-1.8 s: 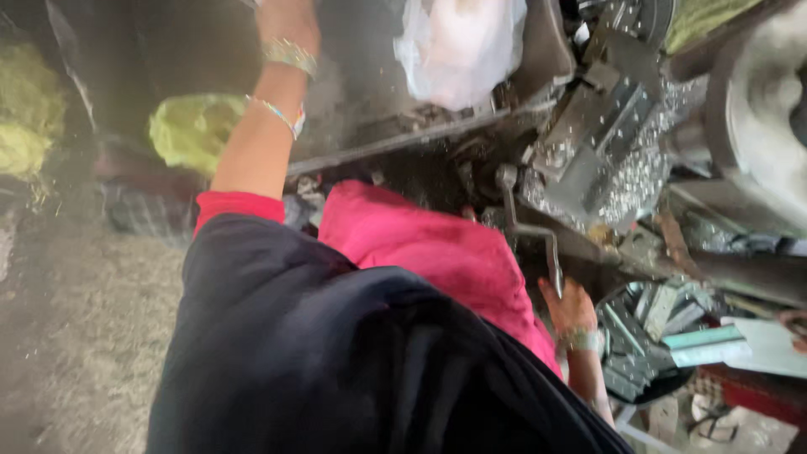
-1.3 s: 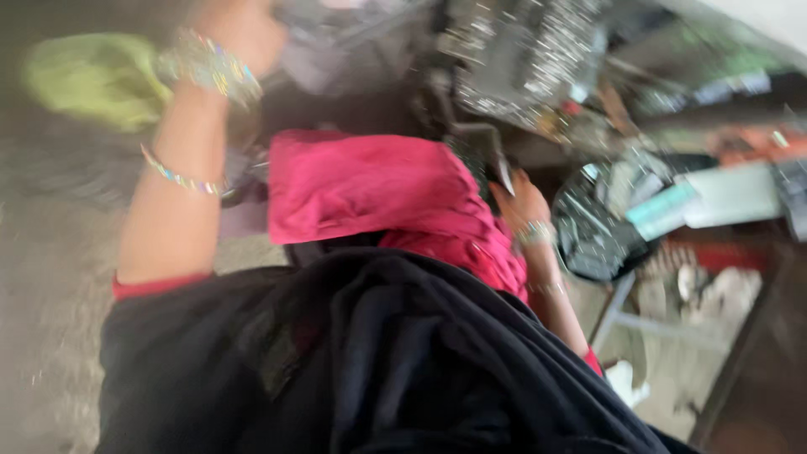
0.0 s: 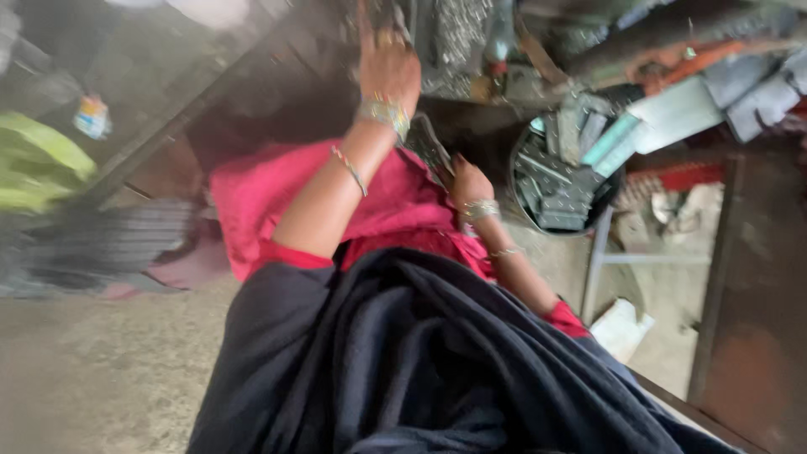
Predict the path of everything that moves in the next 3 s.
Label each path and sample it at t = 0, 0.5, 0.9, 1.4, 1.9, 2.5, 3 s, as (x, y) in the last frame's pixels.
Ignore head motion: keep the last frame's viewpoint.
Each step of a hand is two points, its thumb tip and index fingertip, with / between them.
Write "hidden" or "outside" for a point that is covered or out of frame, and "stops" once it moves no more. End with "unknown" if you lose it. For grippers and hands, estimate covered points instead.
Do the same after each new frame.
bent metal crank handle: (422, 122) (421, 113) (419, 118) (428, 113) (439, 111) (421, 118) (429, 129)
left hand: (408, 52)/(401, 41) (414, 16)/(408, 23) unknown
right hand: (436, 166)/(455, 160) (438, 159)/(459, 156) (435, 170)/(456, 163) (437, 151)/(455, 136) (444, 143)/(466, 133) (437, 165)/(455, 160) (437, 162)/(456, 156)

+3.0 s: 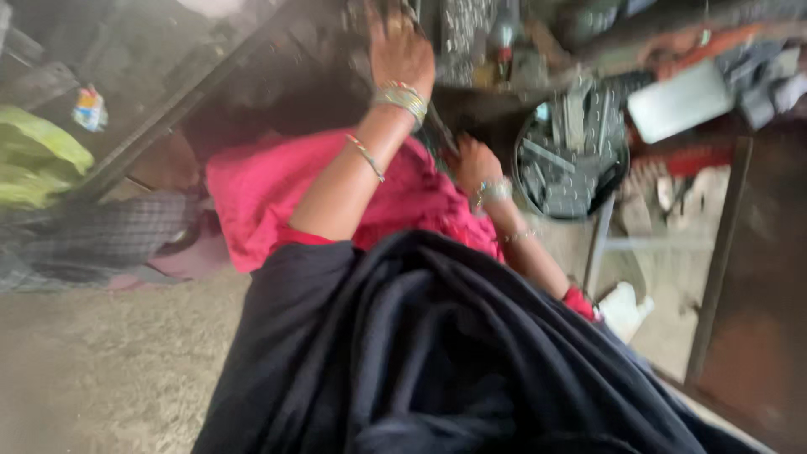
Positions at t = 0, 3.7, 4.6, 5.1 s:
bent metal crank handle: (432, 116) (412, 102) (423, 107) (423, 106)
steel hinge plate: hidden (249, 70) (423, 23) hidden
left hand: (421, 31)/(411, 23) (246, 47)/(231, 30) (401, 56)/(398, 51) (403, 52)/(400, 51)

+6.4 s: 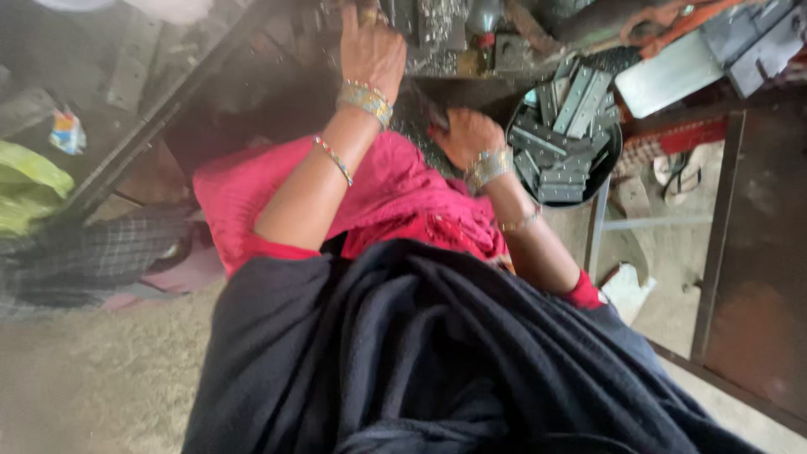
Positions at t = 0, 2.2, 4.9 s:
left hand: (390, 40)/(385, 45) (393, 46)/(373, 12) (300, 15)/(286, 14)
right hand: (429, 139)/(452, 126) (438, 121)/(457, 106) (448, 131)/(469, 119)

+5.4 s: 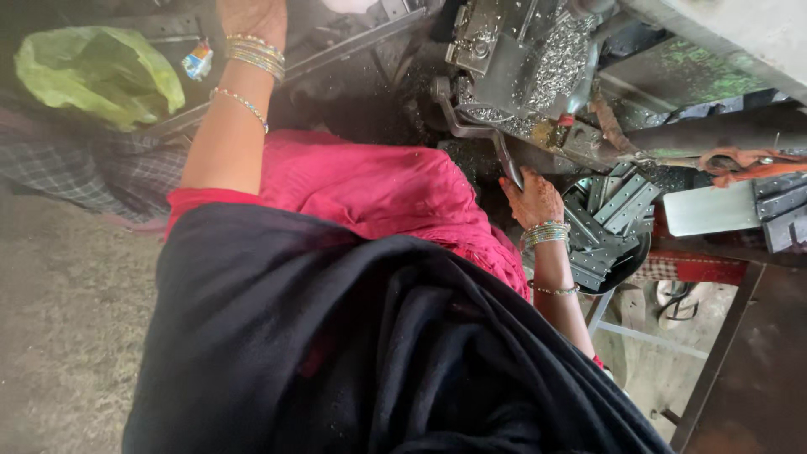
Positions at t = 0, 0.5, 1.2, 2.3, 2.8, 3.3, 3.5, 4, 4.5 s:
bent metal crank handle: (477, 131) (508, 153) (490, 137) (479, 146) (484, 138) (492, 130) (493, 133) (496, 139) (488, 143)
steel hinge plate: hidden (386, 94) hidden (505, 80) (505, 81) (505, 82) (499, 103) (499, 86) (506, 84)
right hand: (503, 178)/(520, 180) (419, 133)/(438, 87) (494, 174)/(519, 162) (474, 193)/(495, 193) (490, 189)/(508, 184) (500, 170)/(518, 163) (499, 158)/(515, 152) (487, 167)/(513, 160) (489, 180)/(509, 178)

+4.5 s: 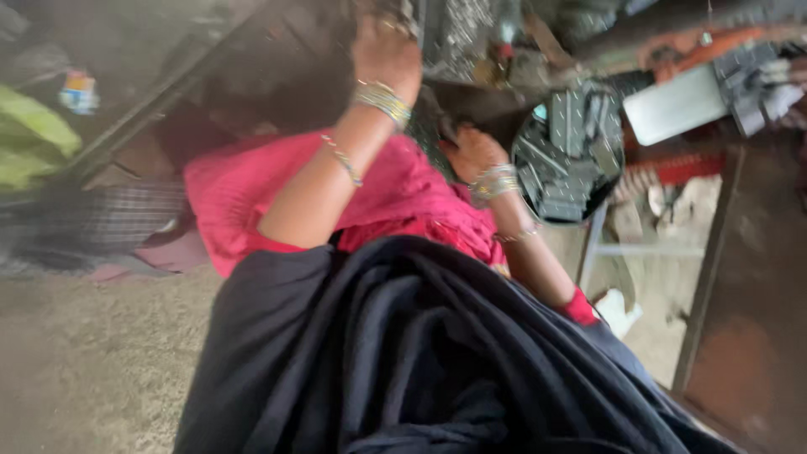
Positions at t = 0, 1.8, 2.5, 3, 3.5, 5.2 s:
right hand: (444, 135)/(465, 128) (447, 151)/(466, 152) (446, 156)/(464, 154) (437, 151)/(456, 141) (449, 137)/(455, 138) (450, 133)/(456, 153)

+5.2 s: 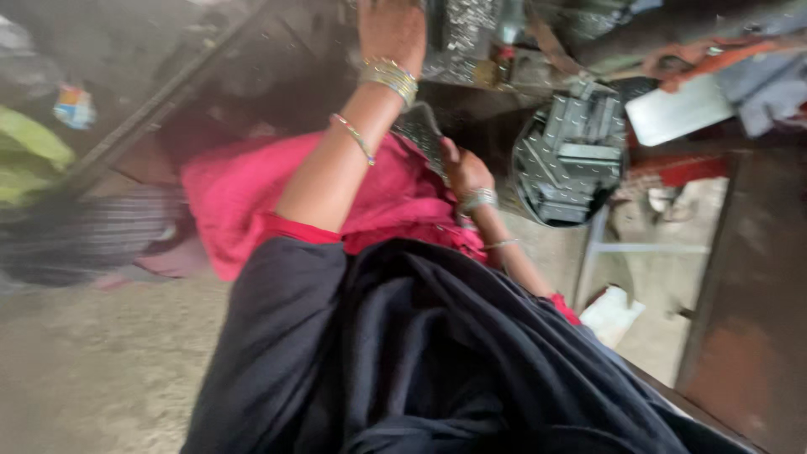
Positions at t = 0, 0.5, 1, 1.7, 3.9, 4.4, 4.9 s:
bent metal crank handle: (424, 107) (420, 97) (424, 90) (425, 90) (431, 90) (421, 108) (408, 103)
right hand: (450, 135)/(457, 155) (451, 131)/(461, 152) (461, 122)/(464, 135) (452, 122)/(455, 113) (456, 141)/(468, 154) (452, 148)/(473, 159) (438, 149)/(456, 159)

